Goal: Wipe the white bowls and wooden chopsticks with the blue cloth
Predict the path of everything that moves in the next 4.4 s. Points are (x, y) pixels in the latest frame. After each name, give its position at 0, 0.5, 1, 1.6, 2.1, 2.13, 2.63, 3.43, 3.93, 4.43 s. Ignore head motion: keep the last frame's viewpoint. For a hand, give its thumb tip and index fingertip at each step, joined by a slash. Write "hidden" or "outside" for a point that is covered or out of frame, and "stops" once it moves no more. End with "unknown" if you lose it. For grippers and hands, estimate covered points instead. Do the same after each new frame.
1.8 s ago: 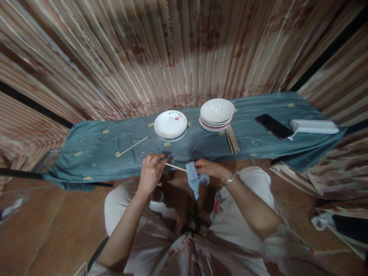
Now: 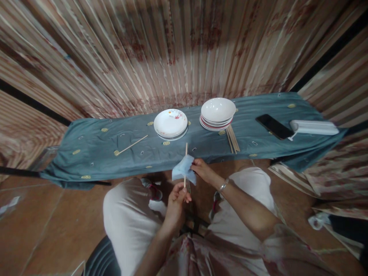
blue cloth: (183, 169) (188, 163) (194, 156) (185, 166) (197, 153) (197, 153) (191, 160) (186, 166) (198, 154) (213, 148)
wooden chopstick: (186, 167) (188, 169) (190, 172) (187, 164) (191, 171) (191, 171) (190, 164) (187, 161) (195, 169) (197, 163)
right hand: (185, 167)/(187, 171) (190, 161)/(191, 164) (196, 154)/(199, 157) (188, 164)/(189, 167) (199, 151)/(202, 155) (199, 151)/(202, 154) (193, 159)/(195, 161) (187, 164)/(189, 168) (200, 150)/(203, 154) (217, 143)/(222, 148)

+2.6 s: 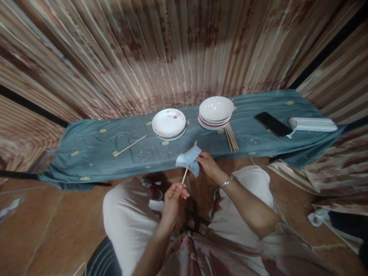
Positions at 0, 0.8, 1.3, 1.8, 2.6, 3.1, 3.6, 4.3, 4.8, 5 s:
blue cloth: (189, 159) (184, 165) (197, 153) (212, 147) (241, 147) (240, 146) (217, 155) (180, 159) (173, 161) (171, 161)
wooden chopstick: (189, 164) (186, 161) (194, 168) (196, 163) (224, 136) (227, 131) hidden hidden hidden hidden
wooden chopstick: (131, 146) (131, 146) (131, 146) (131, 146) (131, 146) (131, 146) (131, 146) (133, 144) (132, 145) (146, 146)
left hand: (184, 184)/(186, 188) (185, 182)/(184, 185) (191, 186)/(192, 190) (194, 186)/(193, 187) (225, 151)/(224, 154) (225, 145)/(228, 144) (201, 156)/(203, 153) (122, 153)/(124, 149) (124, 156)/(126, 155) (142, 163)/(144, 161)
right hand: (192, 158)/(193, 161) (186, 164)/(188, 167) (199, 150)/(202, 153) (216, 142)/(221, 147) (248, 146)/(249, 151) (244, 146)/(242, 149) (225, 149)/(227, 152) (182, 155)/(185, 156) (173, 156)/(177, 158) (173, 158)/(175, 161)

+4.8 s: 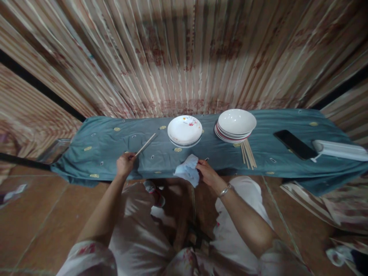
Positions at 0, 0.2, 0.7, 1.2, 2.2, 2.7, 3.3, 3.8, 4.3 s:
blue cloth: (188, 170) (186, 170) (186, 174) (205, 165) (204, 167) (207, 165) (208, 165) (201, 172) (204, 169)
wooden chopstick: (144, 146) (160, 150) (190, 172) (202, 190) (205, 190) (204, 190) (205, 190) (204, 175) (206, 177)
left hand: (136, 157)/(137, 157) (155, 167)/(156, 165) (190, 189)/(191, 187) (201, 203)/(202, 203) (204, 203)/(203, 205) (202, 202)/(200, 203) (202, 201)/(203, 205) (200, 196)/(200, 198) (203, 200)/(200, 202)
right hand: (190, 165)/(192, 168) (189, 167)/(190, 170) (189, 176)/(192, 179) (208, 164)/(211, 168) (209, 164)/(211, 167) (211, 163)/(215, 167) (212, 162)/(216, 167) (205, 169)/(208, 172) (209, 165)/(212, 170)

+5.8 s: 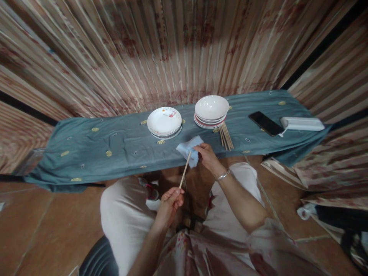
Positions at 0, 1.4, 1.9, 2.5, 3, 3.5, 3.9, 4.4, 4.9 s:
blue cloth: (190, 150) (183, 183) (186, 179) (176, 168) (184, 160) (180, 168) (182, 164) (185, 159) (180, 168)
wooden chopstick: (185, 171) (183, 181) (168, 173) (178, 170) (185, 183) (180, 171) (183, 175) (184, 181) (181, 173)
left hand: (181, 189)/(184, 193) (168, 169)/(171, 167) (154, 173)/(156, 172) (181, 180)/(182, 178) (186, 186)/(187, 186) (182, 182)/(181, 181) (184, 184)/(185, 184) (185, 188)/(183, 186) (182, 183)/(183, 183)
right hand: (191, 147)/(196, 151) (182, 182)/(186, 181) (184, 175)/(188, 175) (178, 170)/(182, 171) (186, 157)/(190, 160) (179, 169)/(184, 169) (183, 161)/(188, 163) (187, 155)/(192, 159) (181, 164)/(187, 166)

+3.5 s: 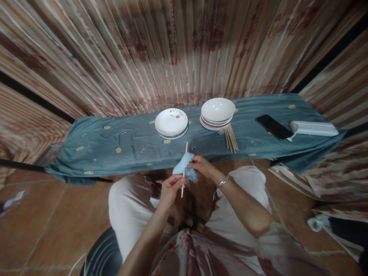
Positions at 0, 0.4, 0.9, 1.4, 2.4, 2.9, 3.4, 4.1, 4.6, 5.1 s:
blue cloth: (185, 166) (187, 162) (190, 158) (185, 166) (185, 166) (189, 160) (189, 159) (189, 161) (191, 157) (187, 163)
wooden chopstick: (185, 169) (187, 173) (188, 178) (185, 171) (185, 167) (188, 170) (188, 169) (188, 169) (188, 173) (187, 166)
left hand: (187, 179)/(185, 179) (188, 182)/(189, 182) (189, 186)/(188, 184) (187, 180)/(187, 181) (185, 176)/(187, 177) (188, 181)/(190, 183) (188, 177)/(190, 181) (188, 178)/(188, 182) (188, 179)/(190, 184) (189, 178)/(188, 179)
right hand: (184, 167)/(189, 168) (188, 160)/(192, 162) (192, 154)/(197, 158) (186, 162)/(191, 165) (184, 166)/(188, 168) (189, 157)/(194, 160) (190, 156)/(195, 160) (190, 158)/(194, 160) (192, 155)/(197, 158) (186, 162)/(191, 164)

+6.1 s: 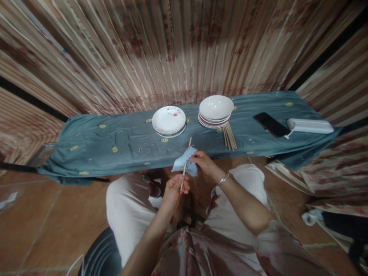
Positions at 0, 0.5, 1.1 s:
blue cloth: (185, 162) (187, 160) (192, 156)
wooden chopstick: (186, 165) (187, 163) (192, 159)
right hand: (186, 159)/(191, 162) (187, 157)/(193, 160) (193, 152)/(198, 157)

